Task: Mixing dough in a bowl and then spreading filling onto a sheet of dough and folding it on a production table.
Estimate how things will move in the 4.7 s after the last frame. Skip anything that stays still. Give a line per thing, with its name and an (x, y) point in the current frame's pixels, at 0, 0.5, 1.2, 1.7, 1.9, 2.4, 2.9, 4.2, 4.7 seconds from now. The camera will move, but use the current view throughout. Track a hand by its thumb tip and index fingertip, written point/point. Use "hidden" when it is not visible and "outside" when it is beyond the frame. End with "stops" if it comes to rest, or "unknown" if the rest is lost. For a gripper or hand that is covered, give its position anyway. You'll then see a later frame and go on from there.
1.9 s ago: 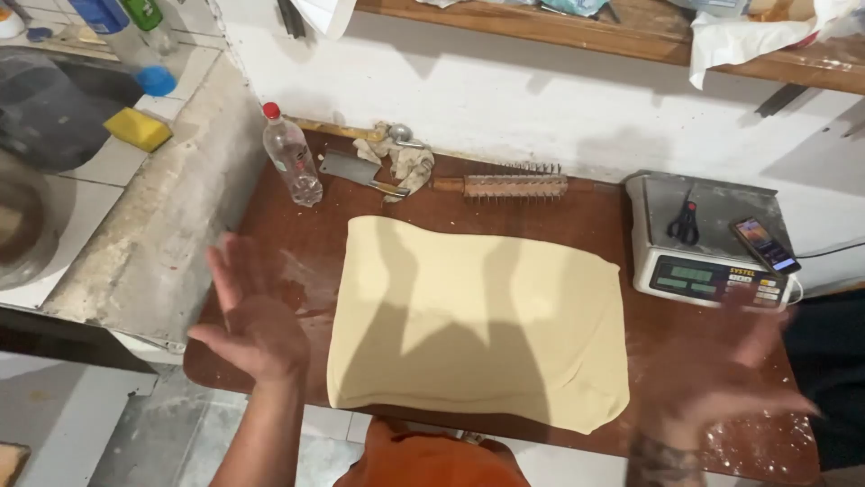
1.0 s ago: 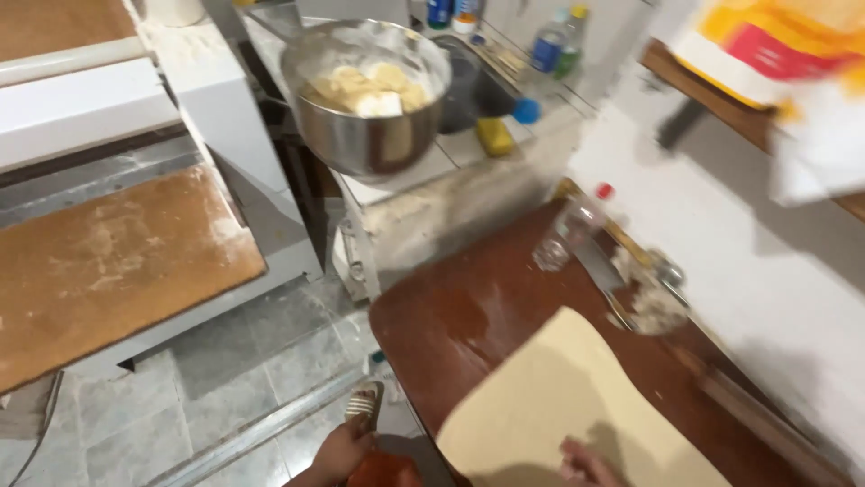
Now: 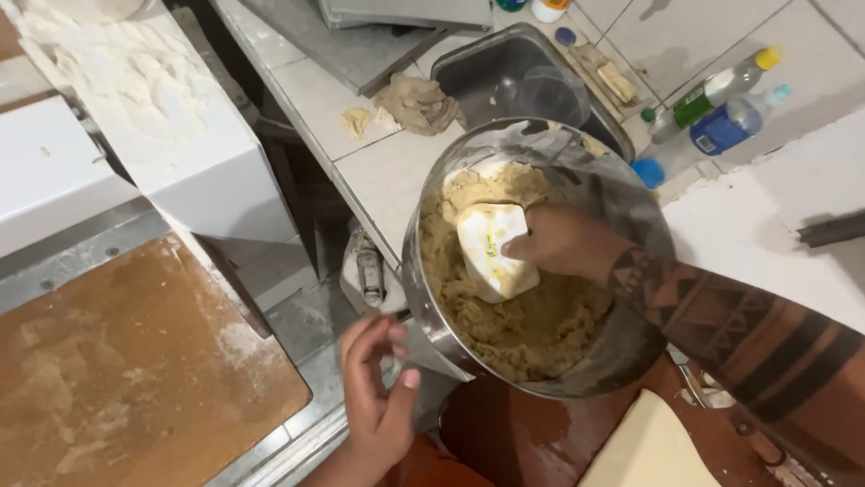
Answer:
white plastic dough scraper: (496, 250) (528, 188) (489, 247) (491, 240) (490, 246) (487, 261) (495, 255) hidden outside
large scoop of yellow filling: hidden hidden hidden hidden hidden (513, 312) (526, 307) outside outside
left hand: (411, 369)/(389, 324) (511, 406)/(463, 340) (486, 354)/(456, 316) (501, 359)/(496, 342) (507, 364)/(447, 310) (516, 375)/(435, 308) (515, 368)/(502, 337) unknown
right hand: (503, 246)/(535, 249) (580, 203)/(554, 192) (533, 253)/(516, 263) (506, 249)/(505, 255) (495, 253)/(491, 244) (482, 270)/(484, 287) (515, 275)/(491, 262) outside outside

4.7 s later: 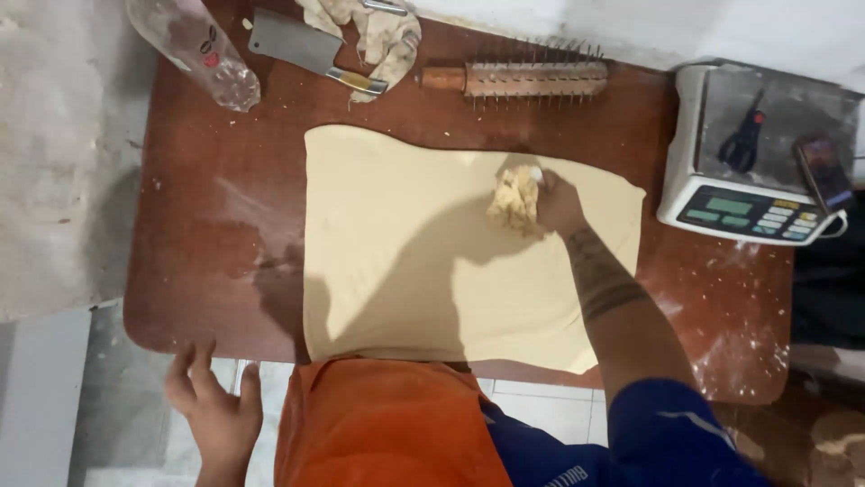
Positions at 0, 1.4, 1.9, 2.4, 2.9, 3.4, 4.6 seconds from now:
white plastic dough scraper: (532, 180) (492, 282) (517, 254) (506, 312) (527, 275) (492, 291) (593, 330)
large scoop of yellow filling: (515, 198) (495, 226) (492, 233) (497, 240) (495, 238) (495, 242) (490, 226)
left hand: (248, 371)/(206, 346) (266, 431)/(253, 416) (290, 402)/(280, 390) (284, 405)/(276, 391) (280, 409)/(273, 398) (455, 333)/(441, 278) (453, 268)/(439, 234)
right hand: (532, 185)/(533, 184) (482, 304)/(486, 277) (538, 263)/(526, 246) (503, 329)/(504, 302) (531, 287)/(527, 276) (508, 288)/(507, 289) (619, 335)/(615, 329)

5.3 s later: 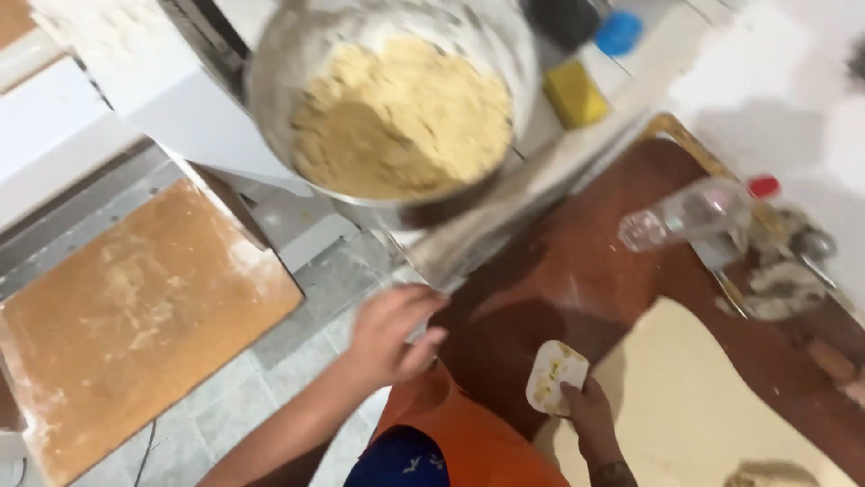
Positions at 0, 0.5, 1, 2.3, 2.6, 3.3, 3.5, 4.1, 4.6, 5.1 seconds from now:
white plastic dough scraper: (557, 377) (586, 275) (590, 347) (515, 356) stops
large scoop of yellow filling: (764, 476) (764, 476) (764, 476) (764, 476) (764, 476) (764, 476) (764, 476) outside stops
handful of yellow filling: hidden hidden (426, 82) hidden hidden outside outside outside stops
left hand: (441, 333)/(441, 302) (413, 56)/(434, 31) (395, 114)/(420, 65) unknown
right hand: (569, 385)/(569, 378) (586, 281)/(598, 265) (594, 351)/(601, 342) (564, 391)/(591, 379) outside/(653, 470) outside outside outside/(817, 474) outside/(813, 470) (774, 477)/(819, 461)

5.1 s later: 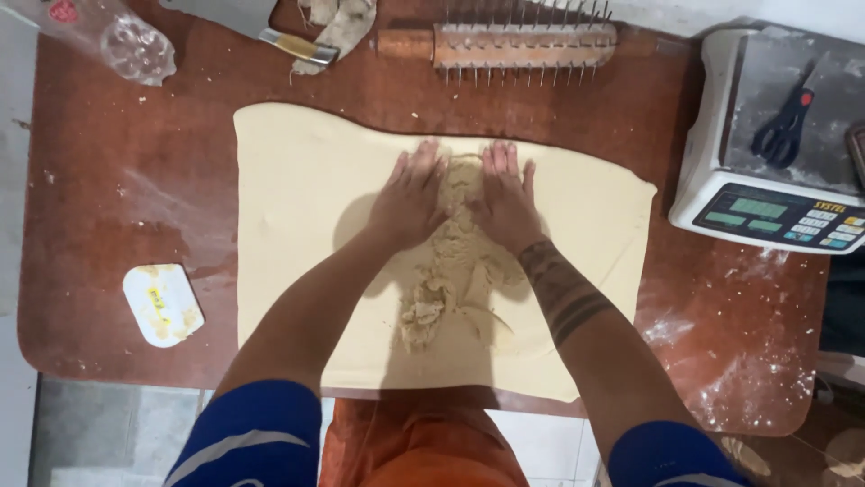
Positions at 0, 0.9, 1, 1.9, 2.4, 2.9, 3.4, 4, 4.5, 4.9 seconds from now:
large scoop of yellow filling: (462, 237) (469, 219) (472, 222) (463, 211) (472, 227) (463, 222) (465, 229) stops
left hand: (453, 202)/(443, 153) (464, 250)/(473, 228) (462, 259)/(473, 236) (496, 234)/(505, 208) (506, 230)/(521, 211) (488, 282)/(499, 252) (477, 321)/(488, 289) (480, 368)/(496, 333) (453, 392)/(472, 349) (419, 371)/(425, 328)
right hand: (466, 195)/(486, 148) (500, 234)/(490, 203) (484, 283)/(483, 240) (490, 255)/(507, 211) (485, 297)/(502, 247) (499, 272)/(506, 232) (477, 335)/(493, 285) (534, 350)/(527, 303) (479, 393)/(491, 343) (451, 340)/(439, 315)

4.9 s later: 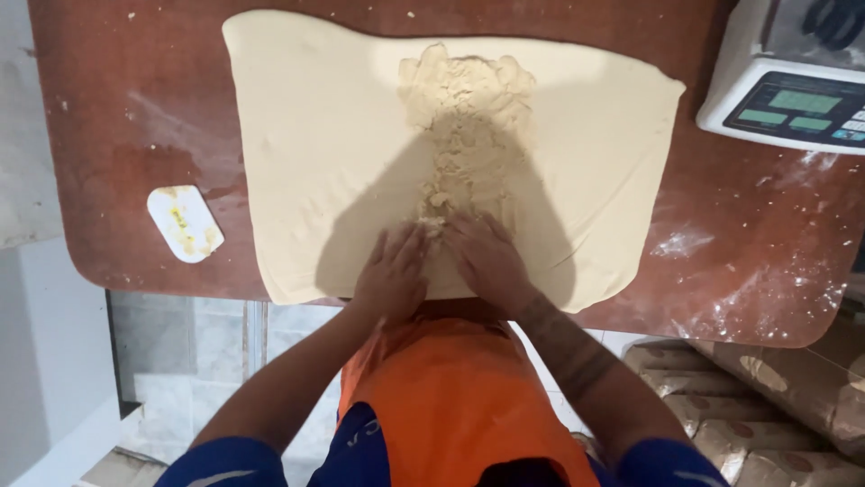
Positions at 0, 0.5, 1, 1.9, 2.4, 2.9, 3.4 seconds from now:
left hand: (424, 283)/(429, 242) (424, 308)/(438, 274) (429, 291)/(426, 248) (452, 241)/(446, 211) (356, 219)/(376, 211) outside outside
right hand: (452, 251)/(440, 227) (464, 298)/(446, 268) (426, 271)/(440, 216) (482, 208)/(446, 191) (562, 188)/(509, 183) (234, 75)/(218, 90) outside

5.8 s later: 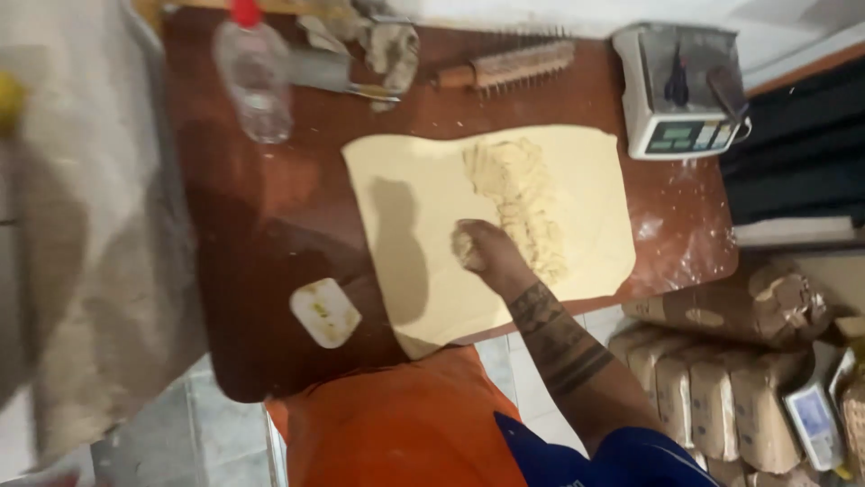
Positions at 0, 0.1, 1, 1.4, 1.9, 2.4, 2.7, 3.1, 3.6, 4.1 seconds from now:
handful of yellow filling: (465, 248) (508, 244) (515, 211) (565, 238) (556, 241) hidden hidden hidden hidden hidden
right hand: (459, 249)/(454, 226) (506, 221)/(503, 220) (530, 202)/(522, 195) (562, 225)/(553, 223) (557, 248)/(548, 228) (534, 288)/(526, 248) (534, 276)/(527, 241) (527, 257)/(528, 220) (541, 273)/(553, 228) (631, 209)/(625, 209)

